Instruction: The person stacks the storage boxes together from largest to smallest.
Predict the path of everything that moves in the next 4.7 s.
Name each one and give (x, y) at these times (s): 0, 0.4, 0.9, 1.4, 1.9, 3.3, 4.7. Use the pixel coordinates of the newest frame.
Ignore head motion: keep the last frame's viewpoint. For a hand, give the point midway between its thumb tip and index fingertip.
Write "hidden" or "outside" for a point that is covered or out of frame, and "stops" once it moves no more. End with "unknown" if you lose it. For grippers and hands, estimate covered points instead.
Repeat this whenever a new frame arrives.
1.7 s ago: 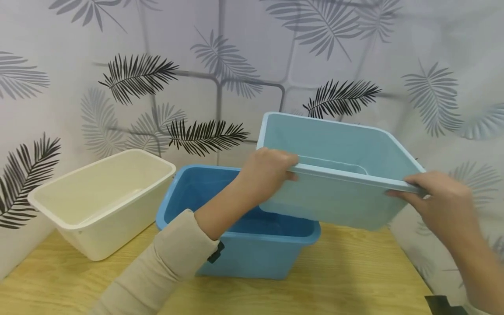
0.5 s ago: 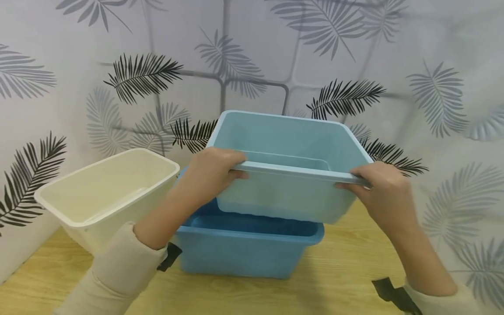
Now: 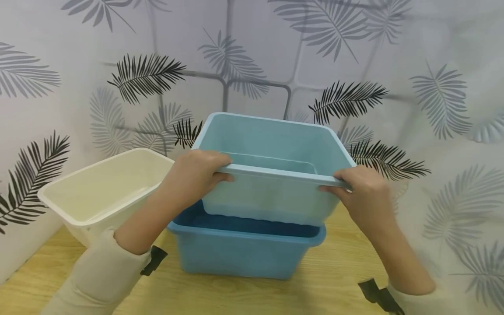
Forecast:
light blue storage box: (272, 169) (260, 173) (255, 181) (253, 188) (249, 194) (245, 202) (249, 201)
left hand: (232, 177) (222, 182) (218, 193) (219, 199) (214, 208) (214, 216) (220, 218)
right hand: (323, 181) (311, 187) (306, 197) (300, 205) (295, 213) (287, 228) (289, 228)

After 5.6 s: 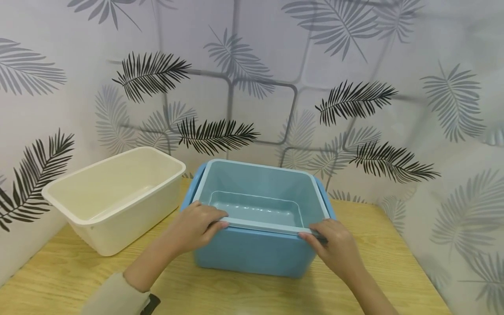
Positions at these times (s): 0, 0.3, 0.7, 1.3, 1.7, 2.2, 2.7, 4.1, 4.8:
left hand: (232, 215) (232, 215) (210, 203) (152, 199) (134, 202) (136, 204) (139, 209) (130, 218) (125, 222)
right hand: (301, 228) (301, 227) (288, 219) (244, 212) (195, 208) (149, 213) (153, 209) (152, 212) (157, 213)

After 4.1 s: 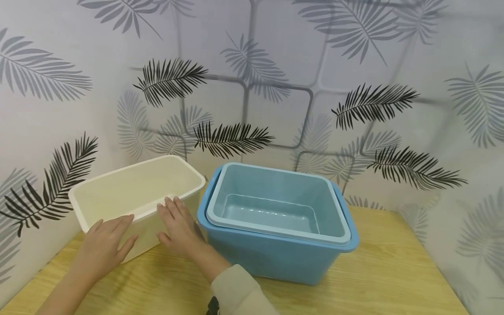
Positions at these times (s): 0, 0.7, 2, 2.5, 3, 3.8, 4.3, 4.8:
cream white storage box: (137, 203) (138, 203) (139, 206) (139, 209) (139, 209) (132, 208) (128, 199) (129, 185)
left hand: (149, 218) (144, 222) (130, 217) (125, 222) (121, 227) (107, 223) (105, 212) (101, 197)
right hand: (169, 213) (173, 214) (173, 218) (171, 220) (179, 218) (178, 216) (178, 203) (174, 190)

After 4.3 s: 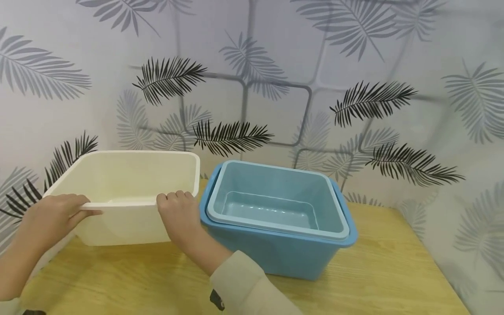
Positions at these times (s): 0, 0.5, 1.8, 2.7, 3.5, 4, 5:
cream white storage box: (129, 197) (129, 183) (138, 152) (167, 150) (199, 152) (221, 154) (264, 157)
left hand: (106, 210) (102, 195) (108, 159) (136, 155) (169, 159) (190, 160) (236, 162)
right hand: (178, 201) (174, 188) (187, 159) (213, 158) (242, 160) (262, 161) (306, 166)

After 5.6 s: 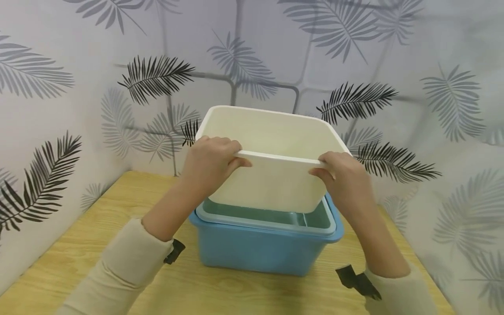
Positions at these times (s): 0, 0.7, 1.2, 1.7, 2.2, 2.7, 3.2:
cream white storage box: (270, 159) (275, 170) (273, 178) (271, 184) (269, 188) (266, 191) (267, 191)
left hand: (243, 165) (248, 176) (247, 186) (245, 194) (244, 200) (243, 207) (244, 210)
right hand: (311, 168) (314, 180) (310, 189) (307, 198) (304, 204) (299, 212) (299, 214)

